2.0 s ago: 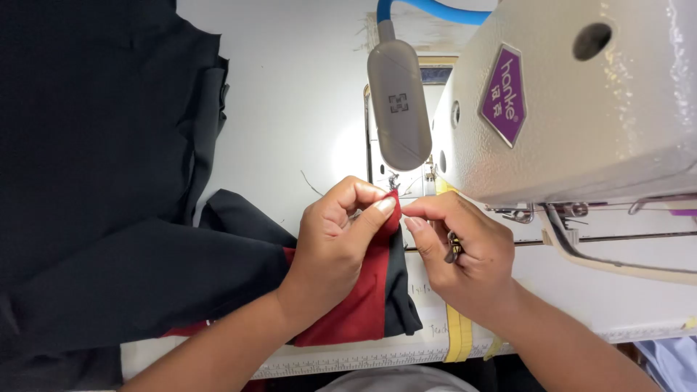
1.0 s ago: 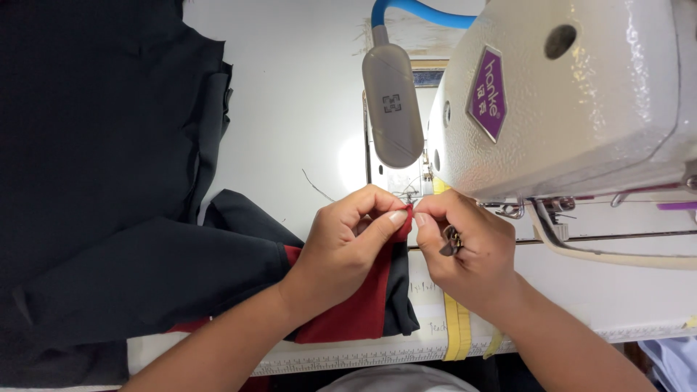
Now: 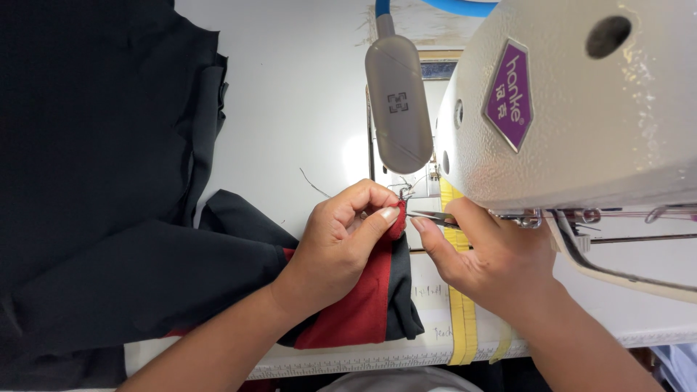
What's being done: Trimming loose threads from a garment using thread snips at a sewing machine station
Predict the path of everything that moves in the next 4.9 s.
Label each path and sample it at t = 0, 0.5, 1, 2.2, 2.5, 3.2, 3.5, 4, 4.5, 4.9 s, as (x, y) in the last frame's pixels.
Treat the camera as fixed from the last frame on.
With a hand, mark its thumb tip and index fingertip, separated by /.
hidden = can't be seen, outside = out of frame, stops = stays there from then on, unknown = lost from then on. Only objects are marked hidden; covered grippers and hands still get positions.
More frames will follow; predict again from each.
metal thread snips: (439, 218) (441, 213) (440, 211) (433, 221) (432, 222) (430, 220) (439, 216) (446, 221) (443, 244) (459, 229)
left hand: (393, 210)/(395, 226) (395, 210)/(397, 224) (396, 213)/(400, 203) (390, 205)/(388, 214) (388, 206)/(387, 215) (390, 206)/(387, 214) (385, 203)/(387, 203) (395, 209)/(394, 200) (385, 209)/(363, 208) (387, 203)/(384, 200)
right hand: (421, 212)/(456, 228) (427, 206)/(455, 223) (422, 202)/(466, 234) (419, 213)/(458, 240) (418, 214)/(457, 238) (416, 211)/(453, 237) (417, 209)/(446, 225) (405, 217)/(418, 231) (408, 214)/(403, 219) (428, 213)/(423, 224)

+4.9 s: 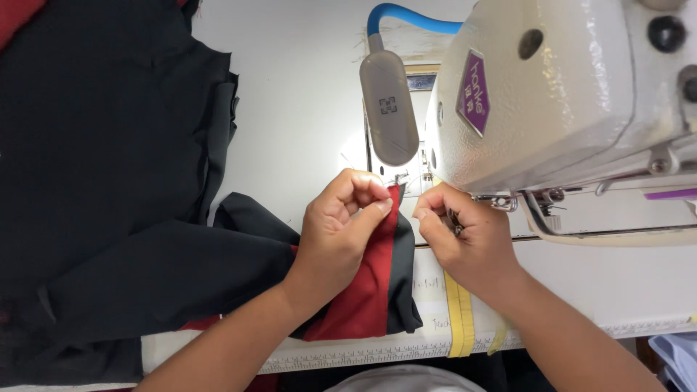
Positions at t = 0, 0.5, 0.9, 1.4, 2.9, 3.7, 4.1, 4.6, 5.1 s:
black and red garment: (175, 242) (177, 242) (178, 242) (179, 242) (178, 243) (203, 201) (197, 199) (189, 222) (184, 229)
metal thread snips: (452, 222) (425, 210) (421, 211) (424, 205) (440, 218) (413, 211) (402, 196) (391, 190) (411, 193)
left hand: (385, 200)/(382, 197) (380, 195)/(381, 180) (381, 196)/(381, 181) (382, 199)/(382, 184) (389, 202)/(386, 185) (366, 214)/(370, 188) (367, 191)/(371, 192) (351, 172)/(358, 177) (367, 182)/(371, 193)
right hand: (423, 208)/(419, 219) (412, 207)/(409, 212) (410, 213)/(409, 217) (416, 208)/(415, 214) (401, 211)/(415, 221) (384, 211)/(385, 195) (378, 194)/(375, 202) (381, 194)/(391, 188) (406, 202)/(415, 200)

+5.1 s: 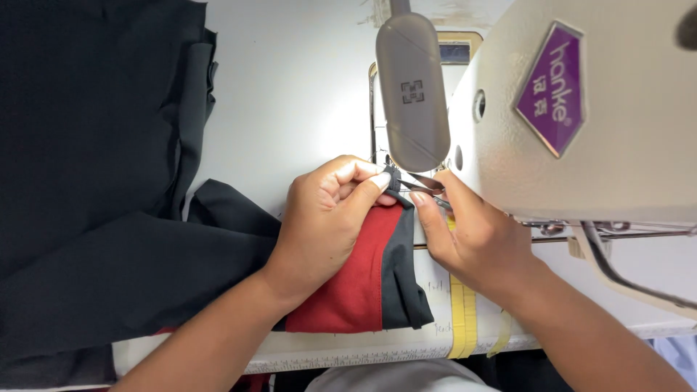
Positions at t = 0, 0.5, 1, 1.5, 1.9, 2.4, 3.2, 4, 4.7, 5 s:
metal thread snips: (429, 188) (434, 199) (433, 200) (431, 198) (431, 194) (433, 194) (428, 196) (445, 197) (437, 203) (437, 201)
left hand: (382, 179)/(387, 193) (386, 189)/(390, 199) (389, 188)/(395, 196) (388, 190)/(394, 195) (392, 192)/(396, 191) (385, 187)/(395, 193) (385, 187)/(395, 193) (398, 191)/(399, 200) (393, 189)/(386, 201) (394, 189)/(392, 202)
right hand: (422, 199)/(433, 195) (429, 197)/(443, 197) (432, 197)/(446, 202) (435, 192)/(451, 210) (428, 189)/(443, 198) (431, 192)/(447, 203) (433, 188)/(450, 210) (426, 204)/(429, 210) (433, 199)/(447, 204) (436, 195)/(448, 202)

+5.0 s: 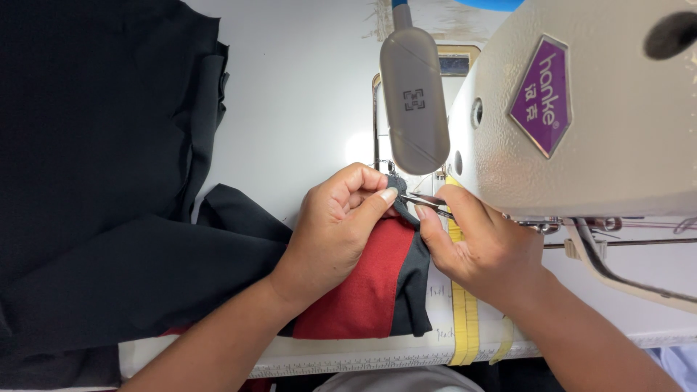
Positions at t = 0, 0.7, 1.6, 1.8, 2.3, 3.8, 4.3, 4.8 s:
black and red garment: (156, 241) (155, 242) (155, 243) (154, 243) (152, 242) (147, 242) (139, 247) (124, 253)
metal thread snips: (433, 204) (432, 204) (432, 208) (431, 208) (431, 203) (464, 233) (476, 227) (445, 253)
left hand: (392, 192)/(390, 204) (394, 194)/(390, 206) (393, 193)/(392, 206) (395, 194)/(391, 208) (393, 192)/(392, 202) (398, 213)/(397, 223) (400, 223)/(390, 231) (402, 227)/(403, 234)
right hand: (432, 197)/(444, 204) (429, 196)/(444, 208) (436, 198)/(453, 220) (431, 198)/(449, 221) (429, 202)/(429, 198) (429, 211)/(428, 226) (439, 210)/(438, 227) (428, 214)/(423, 224)

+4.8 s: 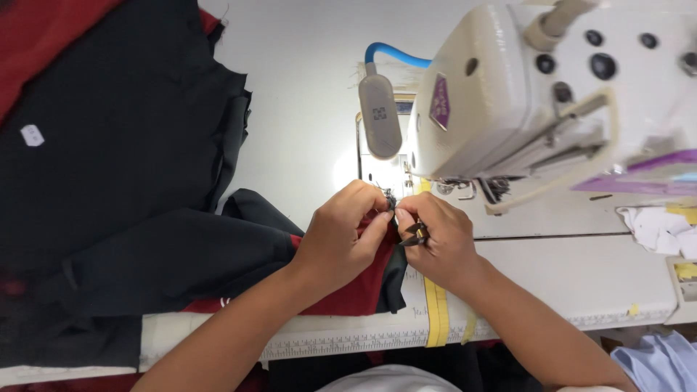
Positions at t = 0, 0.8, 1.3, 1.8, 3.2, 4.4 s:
black and red garment: (180, 226) (158, 237) (182, 226) (193, 228) (200, 229) (200, 229)
metal thread snips: (417, 233) (436, 304) (408, 229) (426, 227) (448, 214) (437, 240)
left hand: (384, 213)/(385, 218) (376, 216)/(373, 209) (385, 203)/(380, 176) (385, 205)/(379, 176) (394, 211)/(379, 189) (387, 206)/(378, 191)
right hand: (403, 204)/(399, 213) (411, 286)/(415, 266) (409, 215)/(399, 211) (402, 206)/(408, 206) (417, 210)/(415, 212) (411, 215)/(409, 219)

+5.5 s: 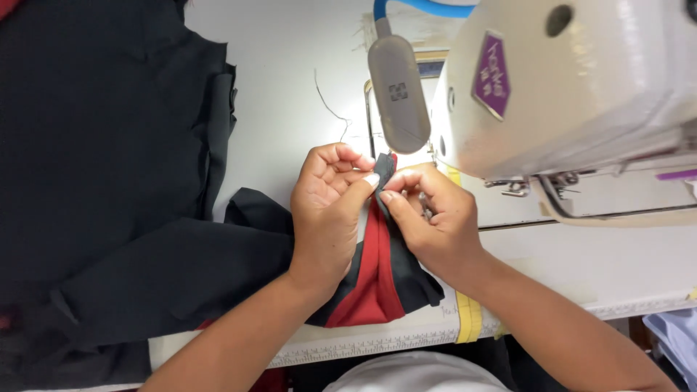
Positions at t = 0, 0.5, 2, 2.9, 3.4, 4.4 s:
metal thread snips: (426, 207) (433, 200) (442, 226) (451, 217) (462, 221) (455, 207)
left hand: (370, 178)/(353, 157) (378, 183)/(361, 162) (387, 188)/(371, 165) (396, 202)/(384, 180) (390, 192)/(380, 167) (393, 193)/(384, 171)
right hand: (390, 190)/(388, 189) (399, 178)/(395, 187) (407, 191)/(403, 197) (418, 187)/(413, 206) (426, 186)/(420, 202) (422, 186)/(417, 198)

